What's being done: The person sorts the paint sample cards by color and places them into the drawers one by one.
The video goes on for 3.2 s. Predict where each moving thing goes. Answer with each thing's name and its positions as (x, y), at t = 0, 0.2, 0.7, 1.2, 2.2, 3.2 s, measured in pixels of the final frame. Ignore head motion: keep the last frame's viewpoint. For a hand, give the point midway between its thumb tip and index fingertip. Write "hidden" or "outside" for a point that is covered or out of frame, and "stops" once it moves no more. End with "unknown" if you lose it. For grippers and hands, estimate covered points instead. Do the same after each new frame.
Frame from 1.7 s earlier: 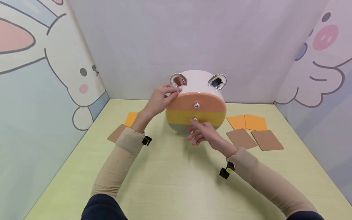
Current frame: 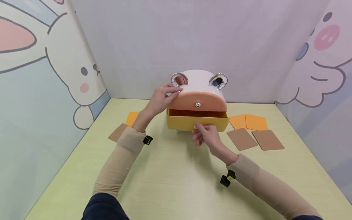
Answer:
yellow drawer: (197, 120) (198, 122) (198, 126) (199, 129) stops
right hand: (194, 130) (195, 133) (195, 141) (196, 148) (225, 141) (244, 141)

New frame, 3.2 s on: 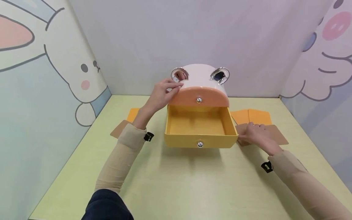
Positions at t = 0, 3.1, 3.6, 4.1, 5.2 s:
brown paint sample card: (275, 134) (269, 137) (270, 137) hidden (236, 112)
right hand: (246, 136) (262, 132) (268, 133) unknown

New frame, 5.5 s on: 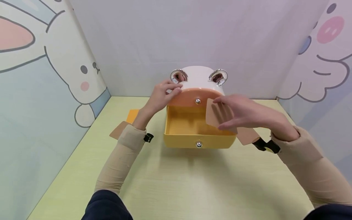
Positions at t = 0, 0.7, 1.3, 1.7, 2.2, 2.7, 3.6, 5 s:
brown paint sample card: (221, 116) (210, 121) (204, 129) stops
brown paint sample card: (247, 136) (247, 136) (247, 136) (247, 136) (245, 133) (245, 133) hidden (244, 130)
right hand: (218, 117) (206, 123) (238, 110) (251, 128) (246, 134) (244, 134) unknown

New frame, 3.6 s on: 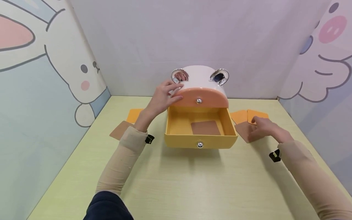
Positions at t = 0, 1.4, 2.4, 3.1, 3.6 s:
brown paint sample card: hidden (245, 130) (245, 130) (249, 119) (246, 114)

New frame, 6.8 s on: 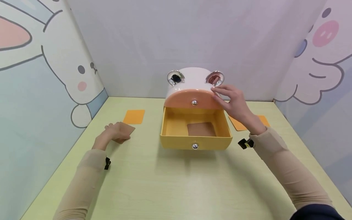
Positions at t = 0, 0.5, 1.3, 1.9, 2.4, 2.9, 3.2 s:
brown paint sample card: (123, 131) (124, 130) (135, 120) (145, 116) (163, 116) (178, 117) (180, 128)
left hand: (123, 133) (122, 131) (132, 123) (145, 119) (164, 119) (180, 122) (185, 124)

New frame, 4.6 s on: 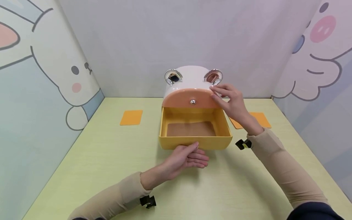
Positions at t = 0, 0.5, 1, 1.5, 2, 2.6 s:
yellow drawer: (195, 129) (194, 128) (193, 125) (192, 122) (192, 119) (191, 115)
left hand: (204, 151) (203, 149) (200, 141) (199, 133) (199, 125) (198, 118)

